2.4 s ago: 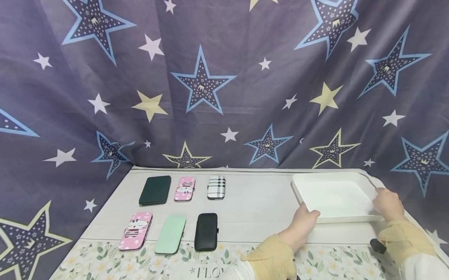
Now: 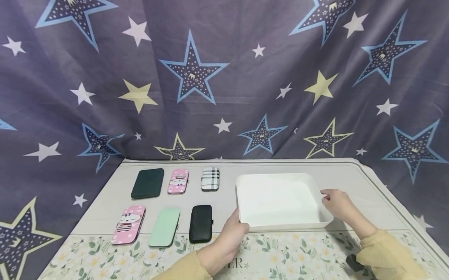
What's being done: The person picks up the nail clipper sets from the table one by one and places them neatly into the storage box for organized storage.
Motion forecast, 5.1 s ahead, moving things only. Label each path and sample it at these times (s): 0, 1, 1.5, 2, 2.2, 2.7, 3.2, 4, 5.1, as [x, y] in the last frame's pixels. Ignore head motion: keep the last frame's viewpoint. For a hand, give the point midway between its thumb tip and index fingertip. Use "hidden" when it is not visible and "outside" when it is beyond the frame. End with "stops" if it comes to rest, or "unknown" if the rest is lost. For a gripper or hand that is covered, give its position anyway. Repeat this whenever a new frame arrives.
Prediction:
white rectangular storage tray: [281, 202] [268, 210] stops
left hand: [241, 216] [221, 229] [220, 229] [217, 226] [213, 216] [196, 196] [193, 207] [198, 213] [192, 208]
right hand: [313, 195] [295, 196] [292, 193] stops

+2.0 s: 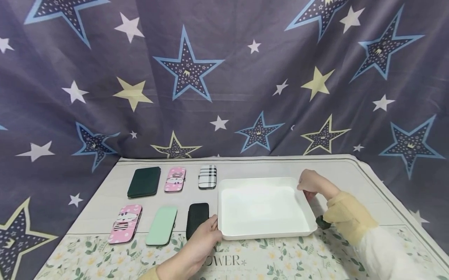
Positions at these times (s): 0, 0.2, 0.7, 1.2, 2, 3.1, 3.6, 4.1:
black nail clipper case: [197, 219] [197, 219] [197, 219] [197, 219] [198, 223] [197, 220] [196, 206] [224, 189]
left hand: [213, 224] [209, 215] [192, 195] [190, 205] [195, 211] [189, 206] [189, 193] [214, 178]

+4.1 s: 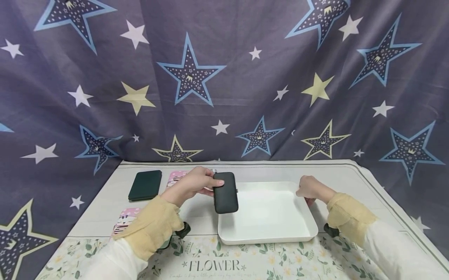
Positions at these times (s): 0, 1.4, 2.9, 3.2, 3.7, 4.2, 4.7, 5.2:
black nail clipper case: [225, 192] [284, 195] [290, 203] stops
left hand: [215, 182] [271, 185] [273, 191] [273, 191] [274, 192] [283, 196] [269, 184] [220, 194]

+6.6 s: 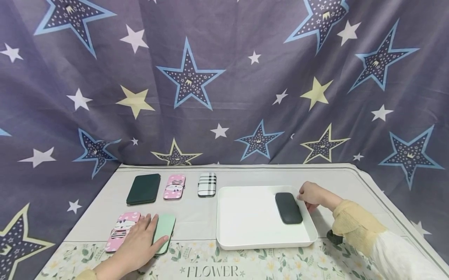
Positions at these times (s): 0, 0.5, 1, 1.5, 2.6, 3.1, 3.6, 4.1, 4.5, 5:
mint green nail clipper case: [163, 233] [163, 234] [165, 233] [162, 234] [162, 233] [176, 218] [196, 196] [215, 188] [233, 180] [256, 185]
left hand: [157, 224] [156, 226] [157, 224] [155, 224] [155, 223] [167, 206] [187, 185] [205, 178] [222, 173] [244, 178]

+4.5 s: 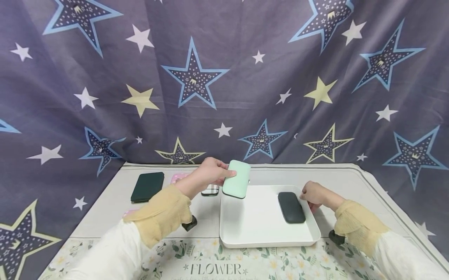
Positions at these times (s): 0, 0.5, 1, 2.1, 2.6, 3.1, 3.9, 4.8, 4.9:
mint green nail clipper case: [236, 179] [259, 184] [270, 194] [273, 206] stops
left hand: [225, 172] [247, 177] [257, 189] [259, 201] [257, 203] [255, 203] [256, 199] [226, 182] [216, 182]

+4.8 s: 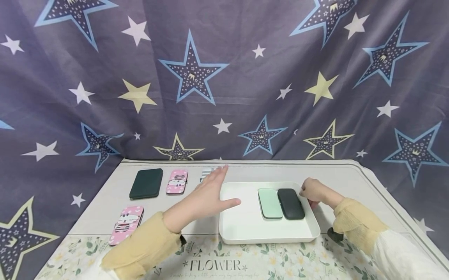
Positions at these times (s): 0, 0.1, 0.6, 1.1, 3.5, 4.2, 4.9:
large pink cartoon nail clipper case: [126, 225] [126, 225] [126, 225] [126, 225] hidden [132, 218] [148, 194]
left hand: [225, 180] [215, 179] [156, 180] [127, 193] unknown

